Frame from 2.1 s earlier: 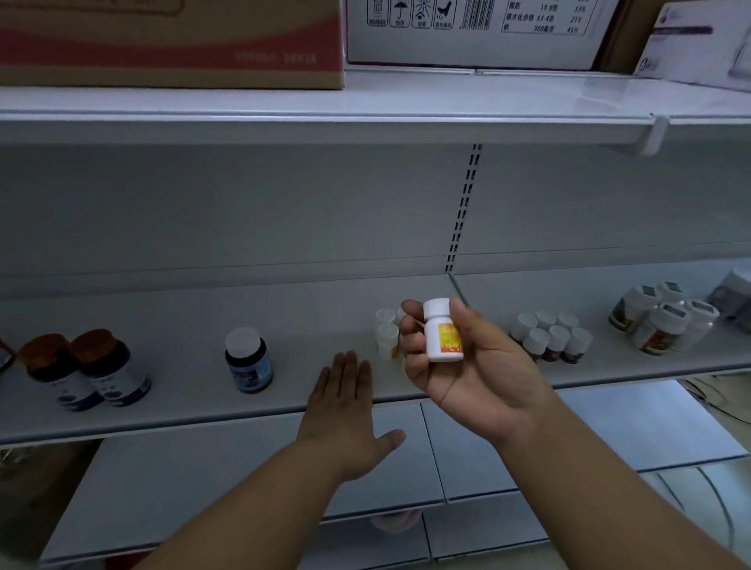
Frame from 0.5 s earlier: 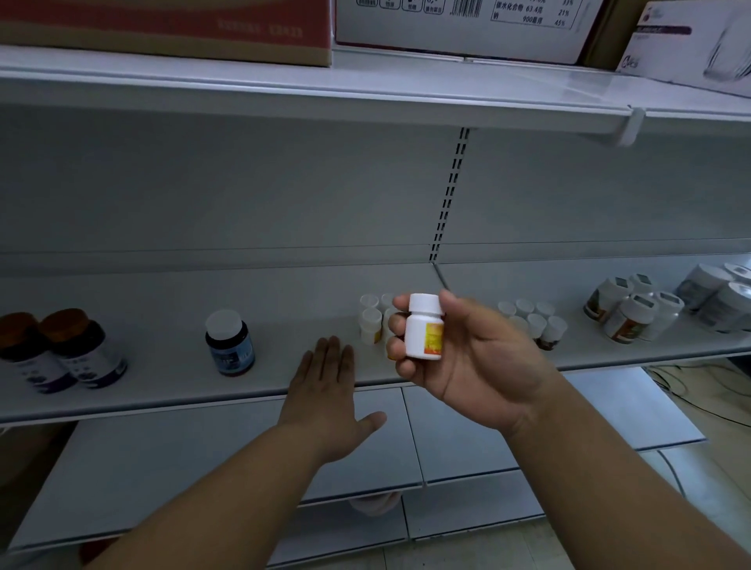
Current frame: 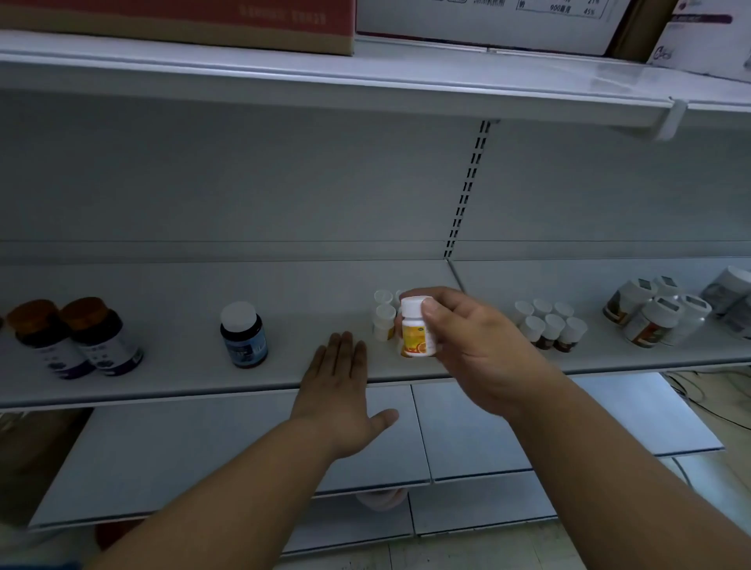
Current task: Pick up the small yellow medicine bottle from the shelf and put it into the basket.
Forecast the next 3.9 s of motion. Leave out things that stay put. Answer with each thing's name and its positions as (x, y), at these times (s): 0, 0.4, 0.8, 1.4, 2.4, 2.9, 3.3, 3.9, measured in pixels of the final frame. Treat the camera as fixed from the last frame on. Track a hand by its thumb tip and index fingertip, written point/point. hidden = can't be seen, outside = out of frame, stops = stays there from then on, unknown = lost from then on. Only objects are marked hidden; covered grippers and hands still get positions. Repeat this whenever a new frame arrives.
small white bottle with yellow label: (417, 327) (400, 327) (386, 336) stops
small white bottle with yellow label: (410, 344) (410, 344) (410, 340) (409, 336) (442, 325) (429, 341) (438, 338) (436, 331)
right hand: (421, 305)/(400, 301) (397, 316)/(393, 302) (391, 331)/(378, 319) (414, 336)/(411, 316) (450, 294)/(401, 302) (433, 312)/(403, 324) (436, 307)/(403, 319) (446, 297)/(414, 311)

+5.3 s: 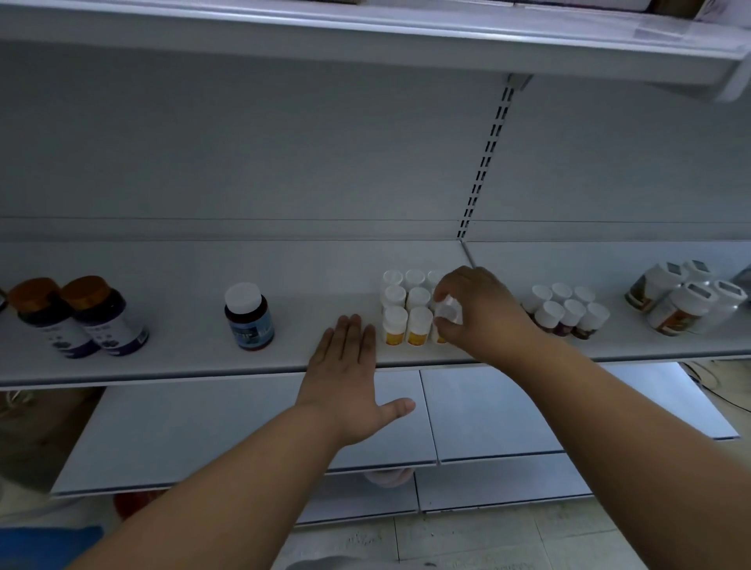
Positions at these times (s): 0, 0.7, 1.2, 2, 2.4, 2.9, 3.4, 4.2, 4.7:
small white bottle with yellow label: (446, 321) (463, 315) (468, 329) (448, 333) (460, 321) (451, 324) (441, 325) stops
small white bottle with yellow label: (393, 300) (393, 300) (393, 300) (393, 300) (393, 300) (393, 300) (393, 300) (392, 295) (400, 275)
right hand: (439, 324)/(439, 303) (475, 297)/(453, 301) (469, 293)/(440, 308) (456, 302)/(416, 313) (463, 305)/(440, 296) (450, 326)/(447, 310) (440, 328)/(440, 308) (396, 299)/(396, 286) (411, 265)/(402, 251)

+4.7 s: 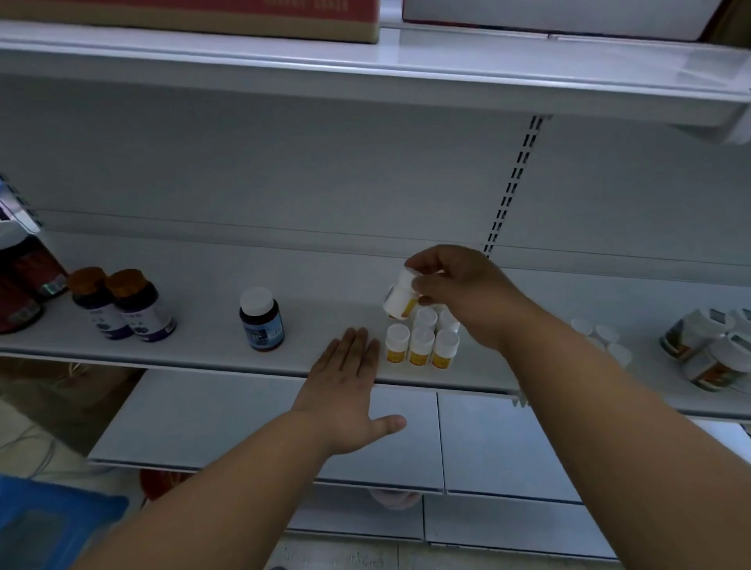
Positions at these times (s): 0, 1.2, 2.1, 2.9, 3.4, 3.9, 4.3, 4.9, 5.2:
small white bottle with yellow label: (402, 294) (448, 323) (450, 337) (429, 299) (403, 312) (399, 322) stops
small white bottle with yellow label: (426, 319) hidden hidden hidden hidden hidden (424, 316) (433, 296) (457, 299)
right hand: (413, 284)/(406, 270) (448, 295)/(406, 298) (456, 309)/(413, 320) (418, 290)/(414, 271) (404, 318)/(402, 302) (400, 313)/(397, 310) (422, 311)/(420, 308) (436, 288)/(425, 273) (462, 280)/(436, 271)

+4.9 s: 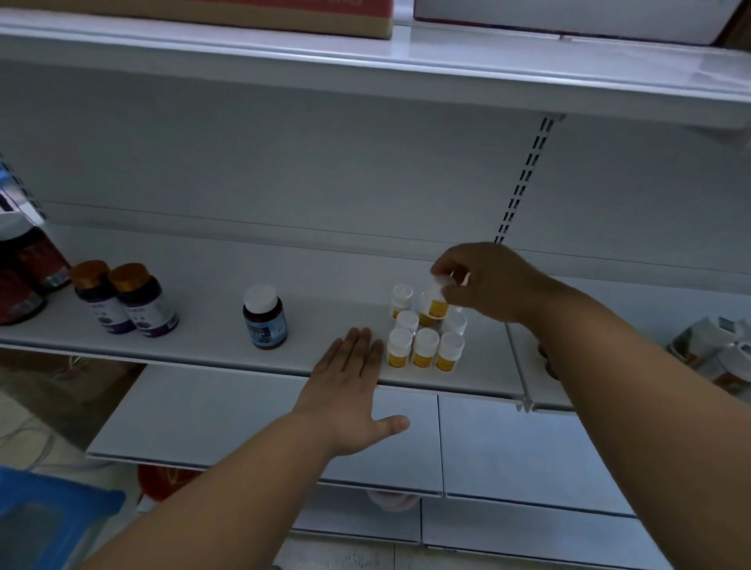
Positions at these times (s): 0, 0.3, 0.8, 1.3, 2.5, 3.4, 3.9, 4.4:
small white bottle with yellow label: (439, 297) (464, 301) (473, 339) (446, 327) (446, 297) (425, 321) stops
small white bottle with yellow label: (455, 322) (455, 322) (455, 322) (455, 322) (455, 322) (453, 319) (451, 318) (454, 306)
right hand: (443, 290)/(432, 274) (470, 282)/(444, 273) (480, 304)/(427, 306) (441, 296)/(407, 302) (446, 290)/(445, 273) (428, 319)/(419, 308) (452, 318)/(453, 306) (464, 284)/(431, 281)

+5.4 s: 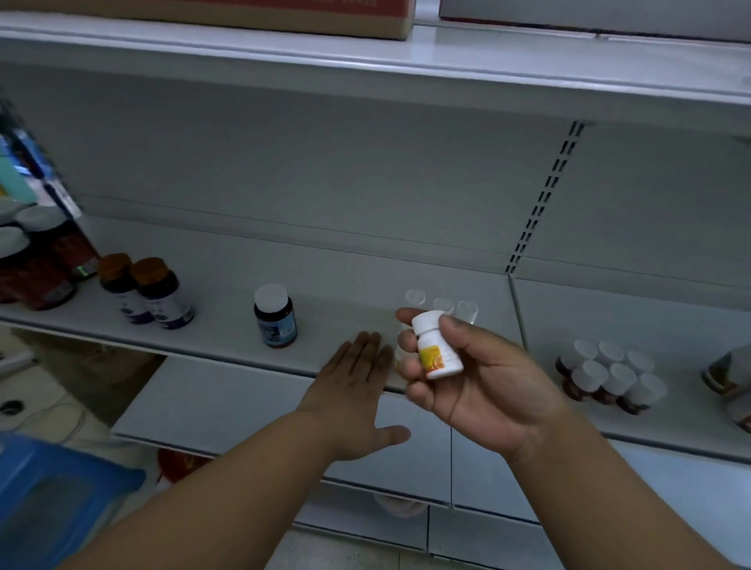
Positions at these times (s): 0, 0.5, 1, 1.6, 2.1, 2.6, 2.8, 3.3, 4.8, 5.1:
small white bottle with yellow label: (437, 346) (481, 404) (494, 419) (294, 449) outside outside outside outside outside hidden
left hand: (411, 427)/(393, 341) (417, 432)/(396, 345) (422, 439)/(391, 340) (269, 498)/(267, 425) outside outside outside outside outside outside
right hand: (430, 322)/(388, 317) (479, 361)/(431, 369) (504, 389)/(437, 386) (297, 471)/(290, 415) outside outside outside outside outside outside

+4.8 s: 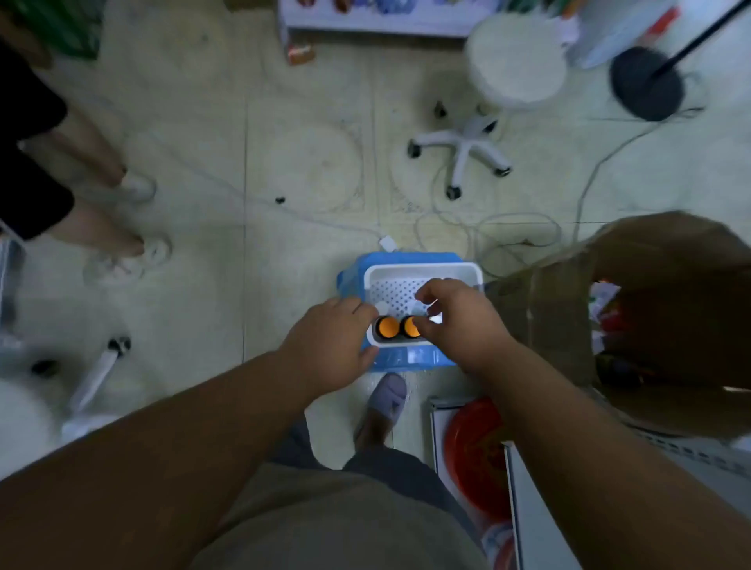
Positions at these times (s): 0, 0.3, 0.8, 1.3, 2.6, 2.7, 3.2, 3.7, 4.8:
left hand: (375, 349)/(372, 316) (406, 400)/(414, 363) outside unknown
right hand: (415, 321)/(416, 299) (460, 413)/(483, 382) outside unknown

